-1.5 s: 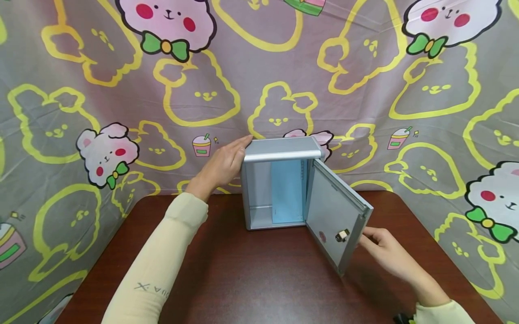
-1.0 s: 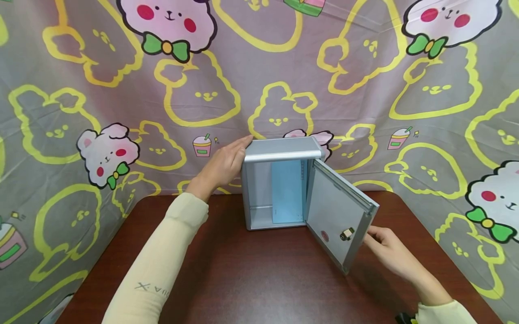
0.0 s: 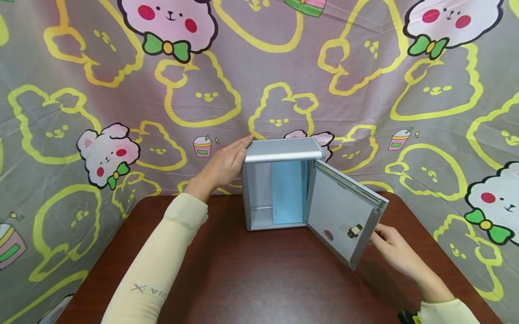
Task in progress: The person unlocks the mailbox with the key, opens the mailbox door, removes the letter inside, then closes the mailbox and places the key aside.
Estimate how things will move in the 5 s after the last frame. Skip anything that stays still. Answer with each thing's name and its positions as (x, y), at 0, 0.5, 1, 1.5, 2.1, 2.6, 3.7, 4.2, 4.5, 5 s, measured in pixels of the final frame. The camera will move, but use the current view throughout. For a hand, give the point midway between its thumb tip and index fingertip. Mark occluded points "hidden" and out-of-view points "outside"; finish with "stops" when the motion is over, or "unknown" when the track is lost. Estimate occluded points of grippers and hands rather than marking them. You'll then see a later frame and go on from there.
left hand: (248, 143) (249, 143) (249, 143) (239, 145) (263, 179) (279, 191) (270, 185) (277, 185) (278, 185) (277, 190)
right hand: (360, 233) (363, 231) (366, 228) (365, 227) stops

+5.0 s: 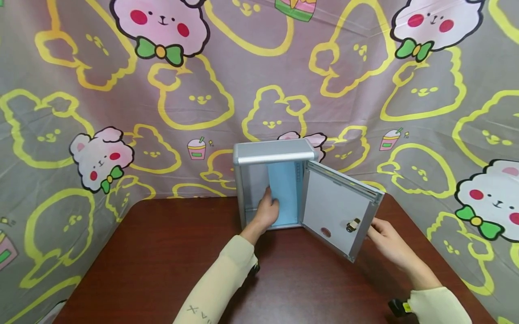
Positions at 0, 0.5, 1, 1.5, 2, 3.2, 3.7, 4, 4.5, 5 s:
light blue envelope: (283, 193) (283, 195) (284, 199) (284, 205) (284, 210) (283, 221) (282, 226) (280, 234) (277, 244) (278, 247)
left hand: (271, 191) (268, 190) (273, 192) (270, 197) (269, 202) (271, 217) (271, 226) (277, 237) (276, 253) (278, 259)

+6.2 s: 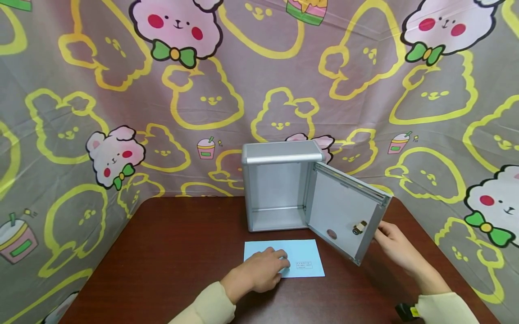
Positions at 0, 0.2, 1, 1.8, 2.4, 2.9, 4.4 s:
silver-framed mailbox door: (345, 211) (346, 210) (346, 211) (343, 213) (341, 215) (340, 216) (336, 217)
left hand: (285, 274) (285, 274) (281, 255) (245, 167) (253, 137) (258, 142) (252, 145)
right hand: (364, 225) (364, 225) (363, 226) (361, 229) (358, 232) (355, 232) (350, 233)

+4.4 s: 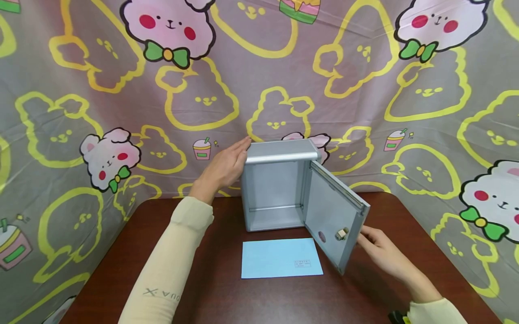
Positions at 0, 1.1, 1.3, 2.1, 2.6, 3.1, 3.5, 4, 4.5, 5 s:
silver-framed mailbox door: (332, 215) (325, 217) (323, 218) (317, 218) (315, 218) (311, 218) (306, 218) (299, 218) (293, 217) (290, 214)
small mailbox key: hidden hidden hidden hidden (321, 239) (316, 240) (309, 240) (297, 237) (288, 234) (279, 230)
right hand: (347, 231) (334, 237) (331, 237) (325, 242) (320, 242) (316, 243) (309, 245) (297, 242) (286, 239) (279, 237)

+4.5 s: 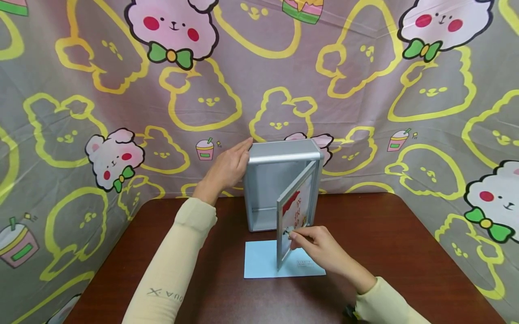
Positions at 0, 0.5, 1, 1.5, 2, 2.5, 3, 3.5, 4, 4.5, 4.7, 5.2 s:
silver-framed mailbox door: (296, 217) (292, 214) (287, 210) (285, 206) (284, 203) (283, 202) stops
small mailbox key: (290, 234) (282, 230) (273, 222) (268, 217) (265, 213) (264, 210) (262, 207) stops
right hand: (288, 239) (281, 237) (273, 233) (269, 229) (268, 225) (266, 222) (263, 218) (262, 215) (260, 213) (260, 214) (260, 211) (260, 209)

